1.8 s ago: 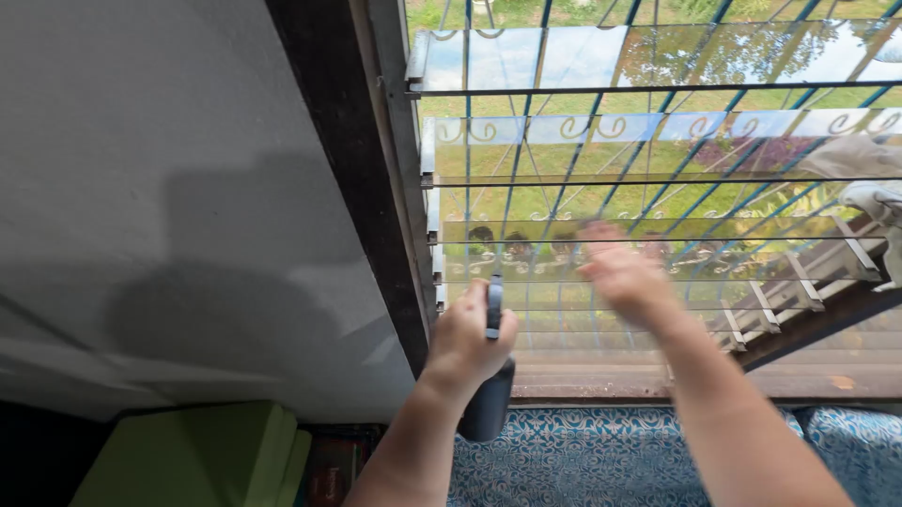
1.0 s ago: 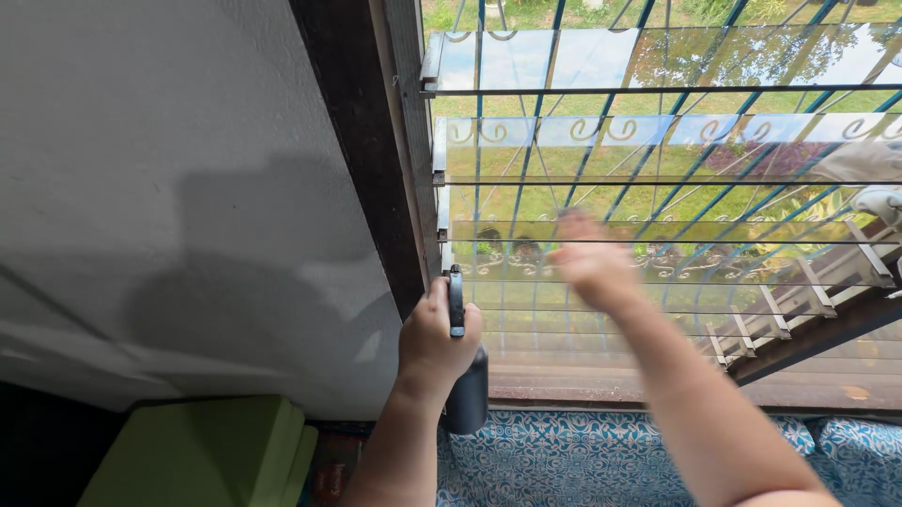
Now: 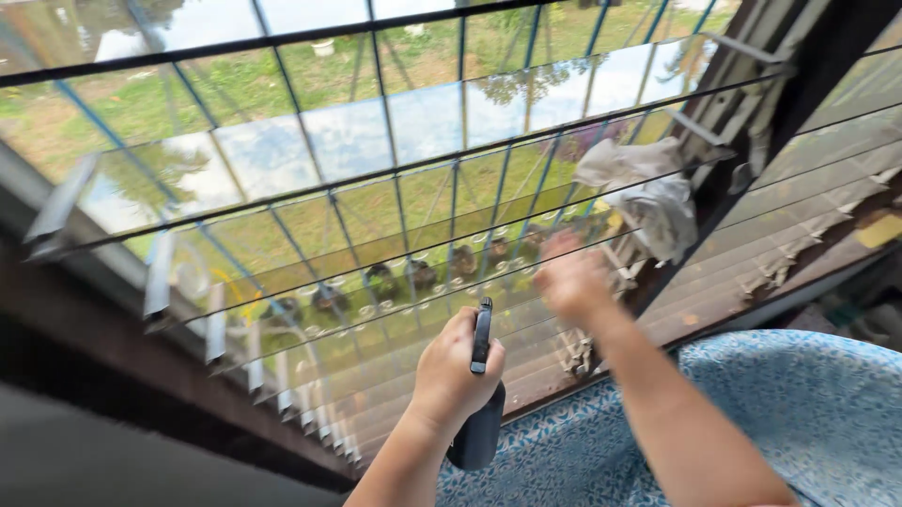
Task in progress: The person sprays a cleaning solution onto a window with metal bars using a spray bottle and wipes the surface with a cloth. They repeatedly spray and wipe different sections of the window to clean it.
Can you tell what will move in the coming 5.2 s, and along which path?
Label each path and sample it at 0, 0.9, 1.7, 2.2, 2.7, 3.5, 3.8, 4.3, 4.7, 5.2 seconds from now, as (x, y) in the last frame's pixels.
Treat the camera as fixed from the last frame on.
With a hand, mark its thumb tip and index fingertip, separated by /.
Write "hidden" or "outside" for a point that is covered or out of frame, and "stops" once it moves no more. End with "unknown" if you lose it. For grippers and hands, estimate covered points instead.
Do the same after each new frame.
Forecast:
black spray bottle: (478, 415) (354, 482) (372, 469) (410, 446) (345, 497) outside (427, 473) (530, 436) (580, 398) (583, 375)
small gray cloth: (558, 239) (320, 286) (509, 289) (597, 291) (361, 320) (384, 314) (534, 254) (496, 297) (596, 254) (546, 281)
left hand: (492, 342)/(483, 324) (343, 389)/(325, 374) (374, 380)/(362, 357) (421, 362)/(411, 341) (341, 402)/(329, 381) (352, 412)/(336, 394) (422, 384)/(404, 364) (518, 351)/(493, 330) (567, 324)/(545, 314) (564, 314)/(543, 307)
right hand: (545, 279)/(552, 246) (317, 342)/(321, 286) (502, 288)/(497, 281) (640, 277)/(602, 256) (407, 287)/(353, 286) (426, 273)/(370, 281) (588, 249)/(538, 221) (537, 262)/(484, 260) (630, 225)/(606, 209) (568, 256)/(536, 250)

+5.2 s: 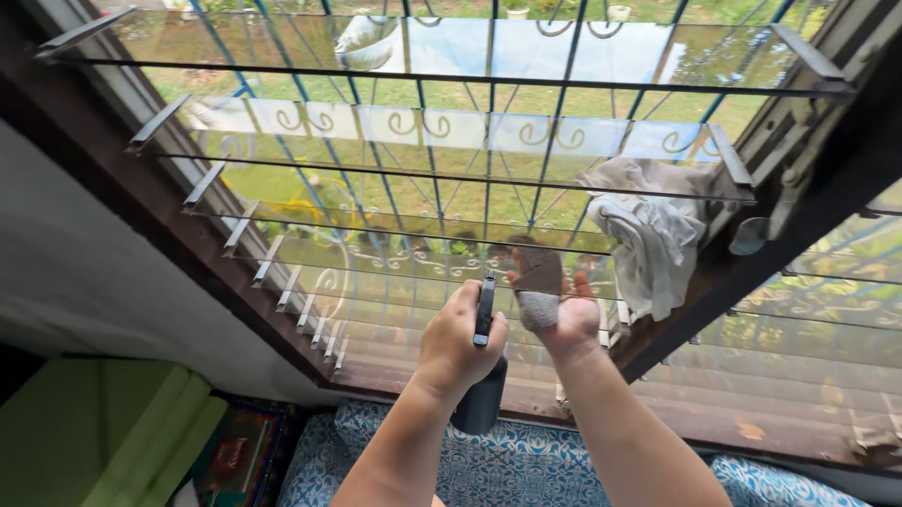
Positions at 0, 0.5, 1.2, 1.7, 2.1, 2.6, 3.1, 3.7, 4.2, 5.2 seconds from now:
black spray bottle: (481, 390) (466, 385) (460, 371) (444, 367) (439, 371) (438, 362) (438, 364) (446, 353) (444, 361) (434, 330)
small gray cloth: (537, 287) (546, 273) (577, 267) (568, 273) (513, 238) (496, 239) (485, 248) (509, 260) (510, 271) (501, 259)
left hand: (497, 316)/(484, 298) (486, 313)/(476, 292) (483, 318)/(472, 297) (467, 316)/(457, 293) (461, 315)/(451, 296) (458, 303)/(453, 285) (458, 310)/(450, 286) (453, 295)/(452, 276) (442, 308)/(444, 289) (441, 283)/(443, 278)
right hand: (579, 273)/(542, 248) (582, 255)/(544, 233) (623, 244)/(600, 216) (583, 238)/(583, 234) (494, 261)/(512, 237) (482, 258)/(499, 236) (485, 278)/(487, 248) (480, 289)/(506, 255) (481, 300)/(504, 264) (466, 285)/(494, 250)

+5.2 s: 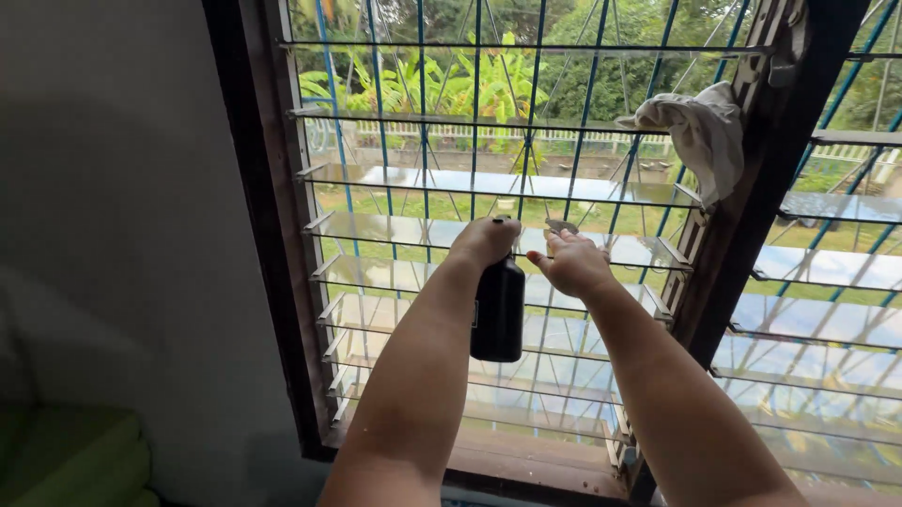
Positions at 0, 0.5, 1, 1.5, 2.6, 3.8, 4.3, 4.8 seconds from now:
black spray bottle: (498, 303) (542, 315) (574, 332) (420, 307) (494, 319) (265, 343) (401, 327) (485, 325)
small gray cloth: (561, 228) (622, 224) (673, 285) (556, 266) (653, 234) hidden (474, 227) (619, 232)
left hand: (513, 226)/(508, 243) (574, 234)/(563, 249) (614, 249)/(595, 265) (436, 223)/(426, 238) (517, 234)/(500, 240) (268, 237)/(257, 243) (409, 237)/(402, 248) (504, 238)/(494, 238)
right hand: (529, 254)/(550, 231) (601, 278)/(628, 233) (659, 249)/(658, 223) (534, 229)/(532, 221) (607, 237)/(634, 234) (288, 233)/(297, 225) (475, 254)/(463, 234) (572, 237)/(601, 247)

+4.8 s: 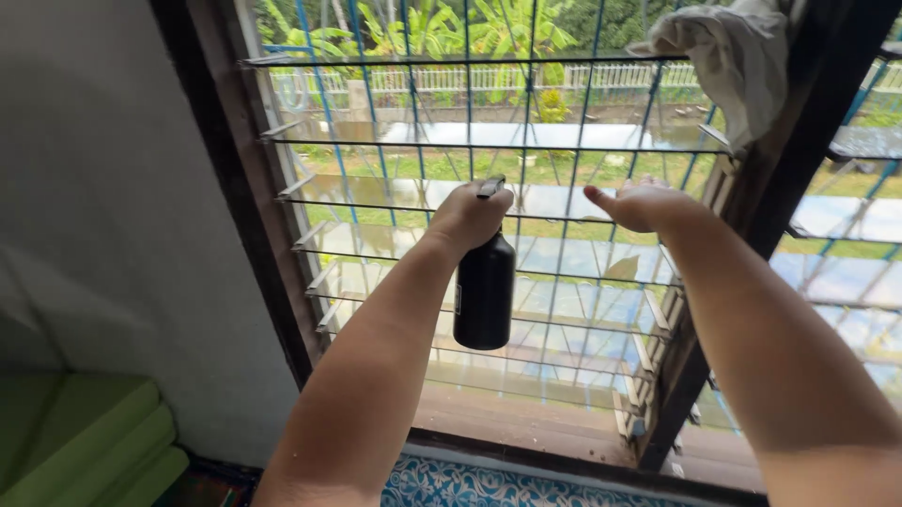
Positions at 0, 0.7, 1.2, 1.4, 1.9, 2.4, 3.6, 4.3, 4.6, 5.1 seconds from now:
black spray bottle: (485, 284) (246, 318) (308, 312) (393, 298) (545, 310) (573, 315) (546, 302) (461, 291) (385, 297) (304, 324)
small gray cloth: (645, 183) (467, 179) (340, 177) (447, 185) (667, 210) (660, 307) (678, 262) (532, 223) (448, 207) (343, 191)
left hand: (505, 192)/(498, 192) (237, 212)/(243, 224) (310, 218)/(309, 218) (406, 206)/(397, 202) (575, 226)/(563, 224) (605, 232)/(590, 230) (577, 221)/(572, 225) (481, 210)/(474, 204) (395, 215)/(387, 207) (302, 229)/(276, 210)
right hand: (590, 190)/(624, 201) (268, 161)/(304, 176) (336, 212)/(319, 189) (452, 213)/(437, 195) (665, 234)/(658, 216) (700, 292)/(681, 278) (710, 251)/(707, 226) (560, 191)/(549, 178) (472, 175)/(459, 165) (370, 165)/(344, 150)

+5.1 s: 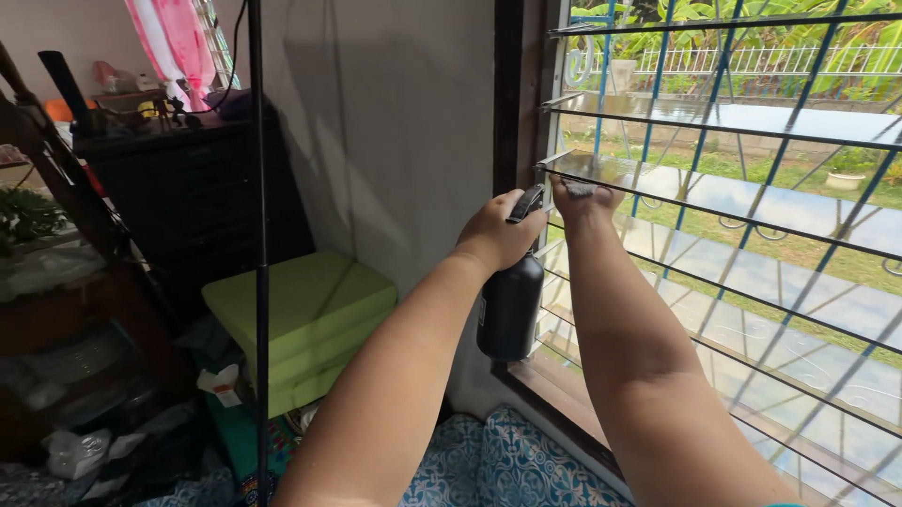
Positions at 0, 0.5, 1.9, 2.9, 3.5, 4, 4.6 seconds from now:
black spray bottle: (510, 300) (550, 304) outside (674, 432) (576, 349) (566, 357) (766, 465)
small gray cloth: (579, 186) (735, 220) outside (867, 377) (718, 304) (779, 348) outside
left hand: (540, 213)/(520, 190) (585, 221)/(577, 215) outside (749, 344)/(720, 343) (609, 265)/(581, 268) (604, 273)/(581, 271) (874, 377)/(832, 358)
right hand: (618, 166)/(595, 145) (790, 230)/(725, 194) outside (900, 370)/(858, 332) (741, 294)/(712, 273) (805, 337)/(770, 304) outside

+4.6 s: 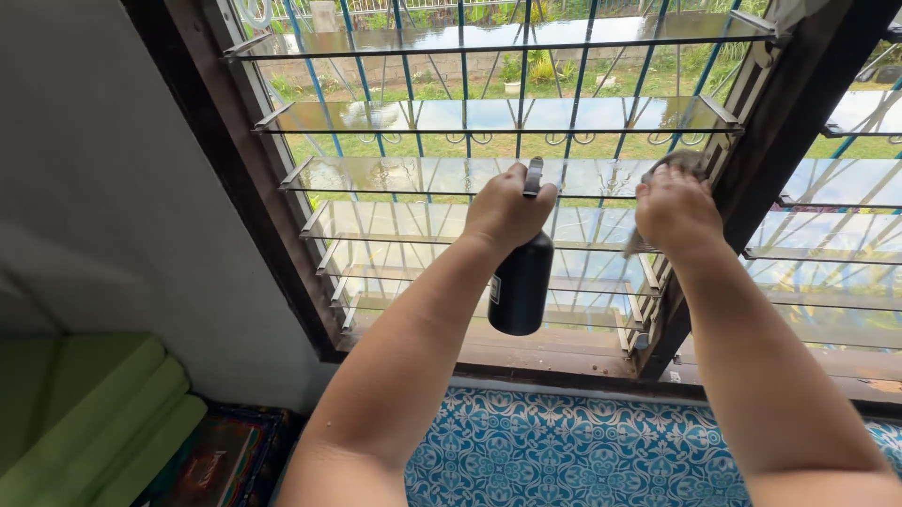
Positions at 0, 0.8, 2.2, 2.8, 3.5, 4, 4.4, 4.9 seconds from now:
black spray bottle: (520, 276) (431, 270) (336, 298) (464, 292) (582, 298) (517, 282) (451, 275) (508, 286)
small gray cloth: (674, 169) (512, 182) (328, 163) (565, 185) (685, 274) (539, 218) (476, 195) (635, 195)
left hand: (547, 187)/(528, 186) (437, 182)/(424, 181) (323, 211)/(312, 212) (474, 209)/(460, 208) (613, 220)/(591, 215) (542, 205)/(522, 195) (470, 192)/(447, 176) (532, 204)/(513, 197)
right hand: (643, 183)/(663, 164) (448, 202)/(494, 148) (351, 193)/(320, 186) (588, 214)/(563, 204) (710, 273)/(698, 257) (576, 211)/(532, 194) (526, 185)/(490, 163) (675, 185)/(663, 157)

